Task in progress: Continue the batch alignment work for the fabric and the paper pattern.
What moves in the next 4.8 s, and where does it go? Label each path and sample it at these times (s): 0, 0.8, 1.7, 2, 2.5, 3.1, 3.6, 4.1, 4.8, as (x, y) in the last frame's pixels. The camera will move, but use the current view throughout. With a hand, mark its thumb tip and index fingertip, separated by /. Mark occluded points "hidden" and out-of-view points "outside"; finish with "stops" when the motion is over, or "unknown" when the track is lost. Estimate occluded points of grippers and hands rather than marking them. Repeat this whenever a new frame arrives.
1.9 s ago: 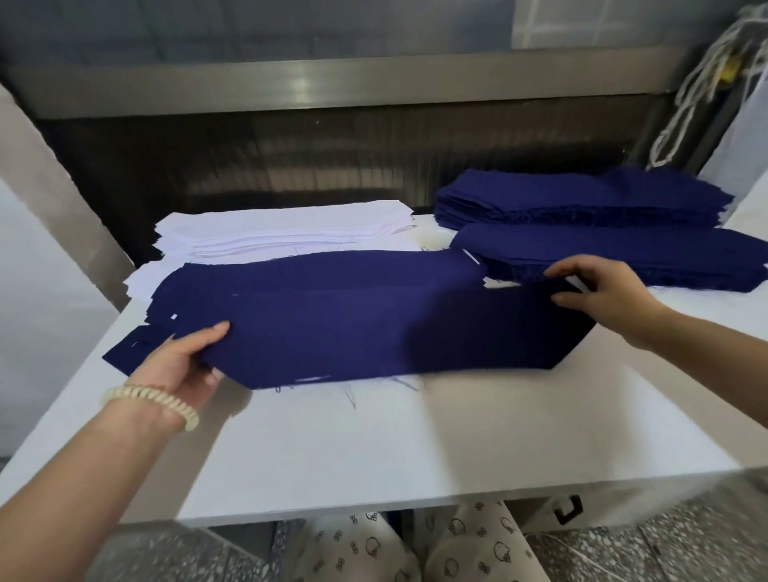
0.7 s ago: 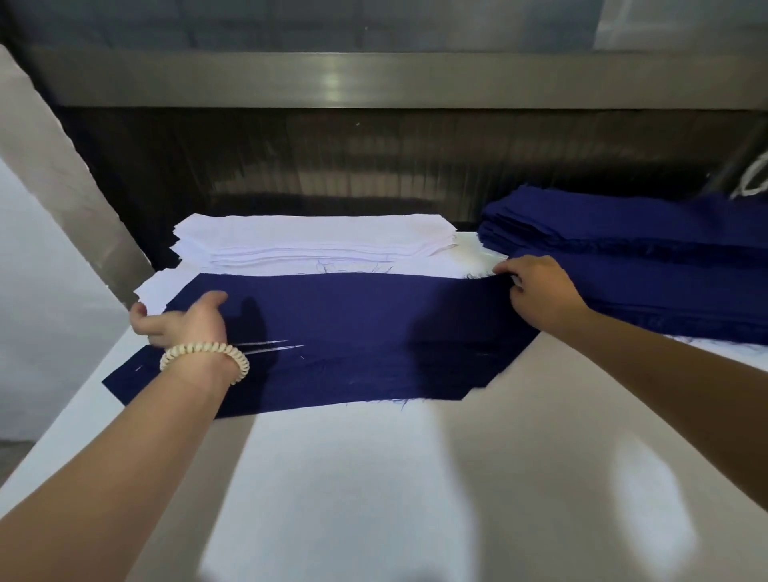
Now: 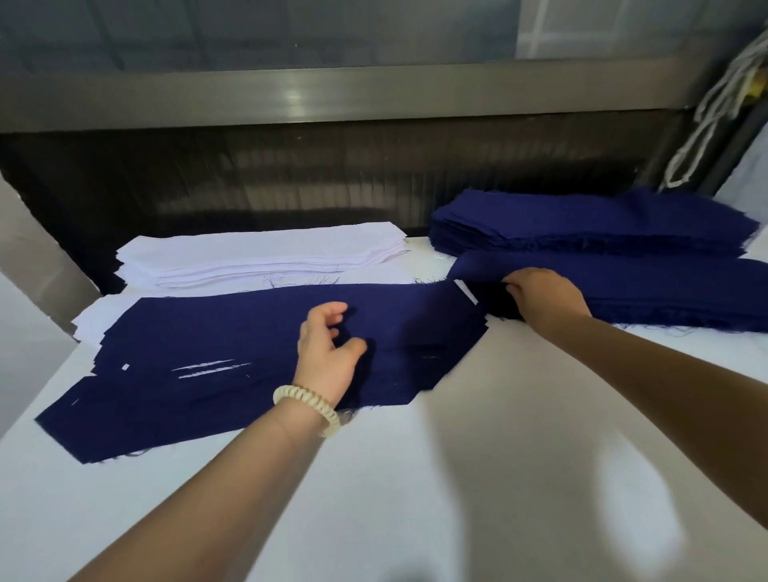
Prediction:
navy fabric piece: (630, 276) (628, 280) (595, 344) (491, 379) (435, 439) (386, 454) stops
left hand: (360, 339)/(347, 304) (390, 360)/(382, 325) (420, 372)/(426, 369) (350, 414)/(362, 409) (266, 455)/(256, 468) (190, 486)/(209, 467) (231, 333)/(233, 323) (262, 308)/(245, 290) (254, 310)/(238, 296)
right hand: (513, 282)/(504, 277) (526, 282)/(539, 278) (448, 382)/(444, 366) (531, 380)/(484, 337) (512, 489)/(479, 449) (468, 435)/(434, 398) (399, 309)/(393, 277) (365, 295)/(369, 275) (370, 291)/(376, 300)

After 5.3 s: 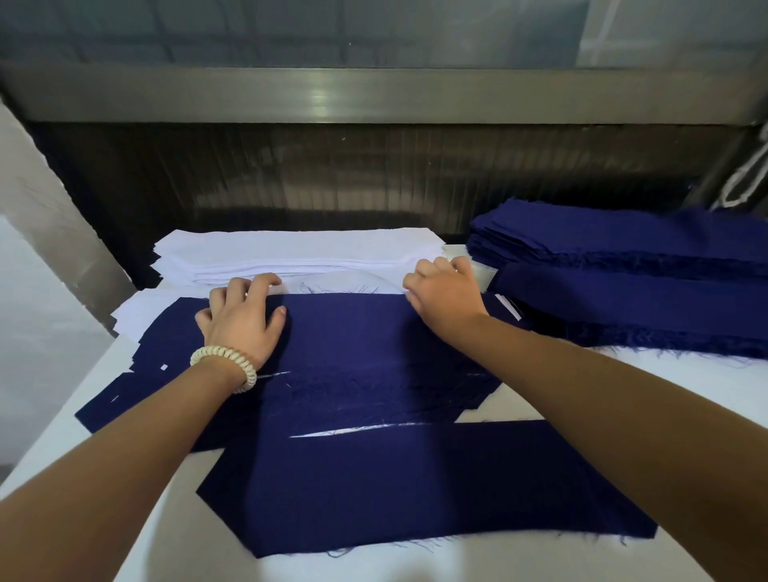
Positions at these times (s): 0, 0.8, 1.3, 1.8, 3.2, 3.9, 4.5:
white pattern sheet: (318, 284) (343, 274) (358, 293) (369, 302) (419, 342) (427, 389) (430, 465)
white pattern sheet: hidden hidden (334, 291) (351, 304) (389, 357) (419, 408) (419, 408)
left hand: (280, 305)/(273, 282) (288, 281)/(276, 287) (305, 309)/(287, 308) (306, 335)/(339, 310) (311, 367)/(287, 360) (281, 399)/(273, 403) (283, 444)/(263, 454)
right hand: (413, 284)/(408, 283) (447, 240)/(461, 253) (503, 266)/(511, 274) (491, 276)/(487, 280) (557, 307)/(558, 310) (610, 351)/(609, 349) (615, 449)/(627, 450)

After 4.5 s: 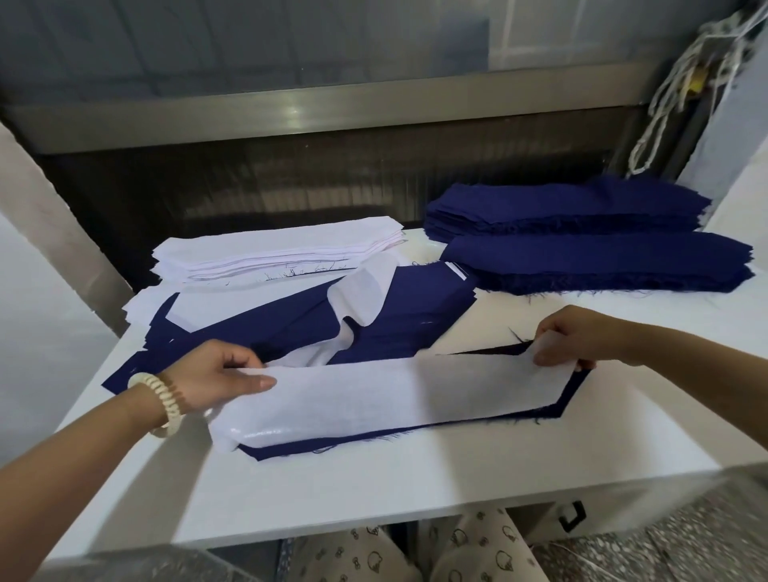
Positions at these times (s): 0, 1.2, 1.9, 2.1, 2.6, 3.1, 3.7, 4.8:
white pattern sheet: (348, 312) (348, 312) (318, 315) (312, 313) (301, 308) (330, 287) (405, 372) (400, 392)
left hand: (273, 381)/(258, 390) (255, 395)/(247, 391) (239, 324)/(243, 322) (226, 303)/(233, 301) (204, 294)/(211, 291) (222, 307)/(226, 305) (272, 370)/(282, 365) (270, 385)/(274, 359)
right hand: (535, 361)/(544, 362) (536, 365)/(551, 362) (406, 310)/(386, 260) (388, 305)/(361, 264) (388, 262)/(392, 264) (444, 253)/(456, 248) (540, 344)/(547, 341) (533, 368)/(535, 340)

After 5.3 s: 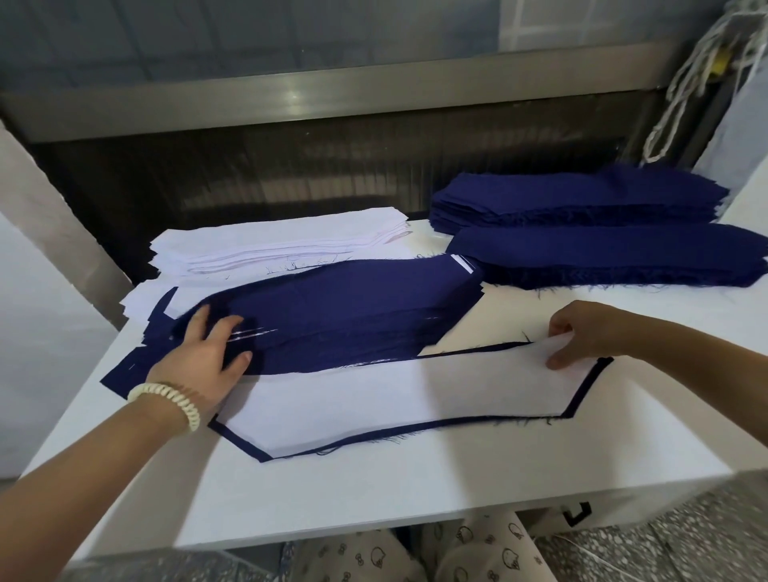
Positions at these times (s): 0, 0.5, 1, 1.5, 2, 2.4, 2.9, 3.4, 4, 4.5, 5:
navy fabric piece: (610, 245) (610, 245) (610, 245) (610, 245) (607, 246) (612, 244) (533, 268) (487, 316) (425, 322) (419, 373) (413, 393)
left hand: (245, 350)/(236, 315) (252, 352)/(242, 323) (279, 405)/(261, 362) (300, 388)/(288, 356) (299, 360)/(303, 354) (311, 351)/(319, 347) (333, 261)/(340, 255) (351, 313)/(380, 303) (291, 303)/(298, 291) (254, 370)/(262, 356) (254, 404)/(264, 389)
right hand: (543, 366)/(552, 345) (545, 365)/(554, 348) (548, 367)/(562, 358) (532, 289)/(530, 266) (520, 256)/(514, 251) (523, 225)/(535, 235) (421, 289)/(419, 285) (401, 322)/(388, 286) (526, 310)/(547, 299) (540, 335)/(548, 334) (538, 353)/(543, 338)

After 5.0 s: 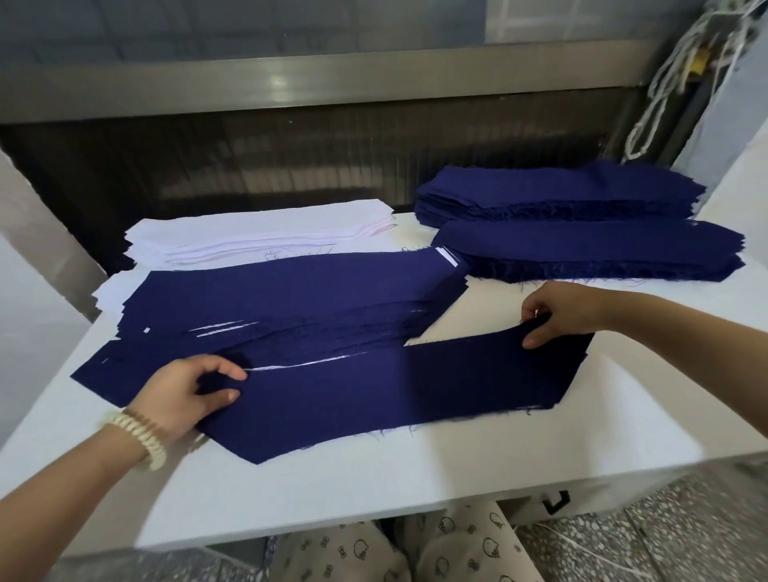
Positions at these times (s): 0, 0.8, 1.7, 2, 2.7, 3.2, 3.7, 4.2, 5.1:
navy fabric piece: (396, 386) (395, 387) (304, 281) (309, 284) (312, 284) (293, 288) stops
navy fabric piece: (588, 240) (588, 240) (588, 240) (588, 240) (588, 240) (593, 240) (596, 238) (565, 242) (408, 350)
left hand: (233, 398)/(244, 383) (242, 398)/(228, 381) (157, 266)/(135, 264) (165, 269)/(141, 274) (193, 291)/(161, 266) (341, 271)/(341, 247) (358, 282)/(359, 263) (422, 271)/(431, 222) (273, 352)/(277, 373)
right hand: (520, 345)/(525, 331) (525, 354)/(529, 343) (431, 258)/(433, 250) (422, 261)/(420, 239) (462, 243)/(459, 222) (485, 243)/(482, 248) (490, 224)/(503, 236) (445, 253)/(449, 253) (507, 366)/(477, 352)

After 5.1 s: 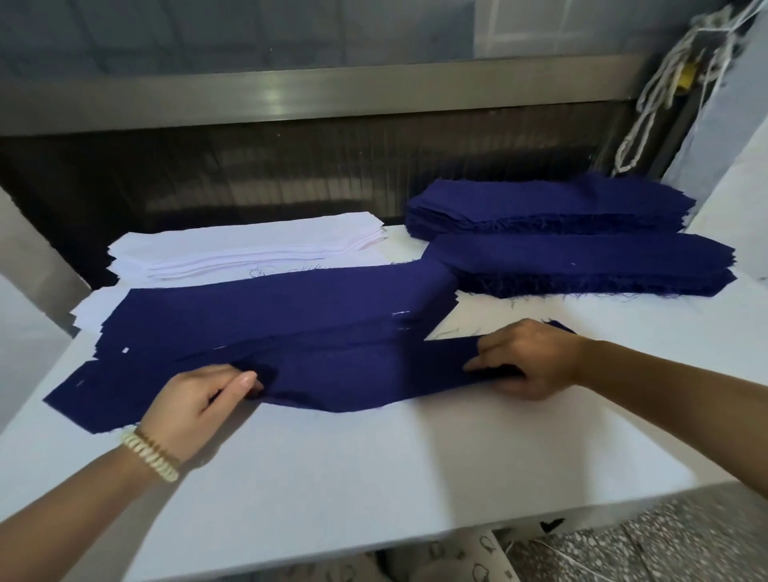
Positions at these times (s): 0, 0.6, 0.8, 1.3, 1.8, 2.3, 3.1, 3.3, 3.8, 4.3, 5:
navy fabric piece: (396, 370) (359, 407) (358, 405) (358, 415) stops
white pattern sheet: hidden hidden hidden hidden (259, 270) (259, 270) (257, 265) (273, 245) (314, 303) (343, 338) (360, 369)
left hand: (254, 376)/(259, 396) (230, 445)/(227, 392) (234, 422)/(223, 395) (220, 343)/(209, 345) (217, 278)/(207, 275) (224, 296)/(209, 300) (186, 287)/(186, 281) (190, 278)/(187, 269) (234, 309)/(242, 283) (262, 361)/(272, 333) (247, 412)/(210, 405)
right hand: (498, 386)/(467, 372) (442, 400)/(408, 377) (434, 393)/(402, 375) (382, 299)/(368, 278) (349, 281)/(355, 262) (343, 285)/(356, 264) (360, 265)/(359, 256) (371, 240)/(364, 234) (427, 272)/(395, 248) (452, 300)/(453, 301) (511, 315)/(526, 308)

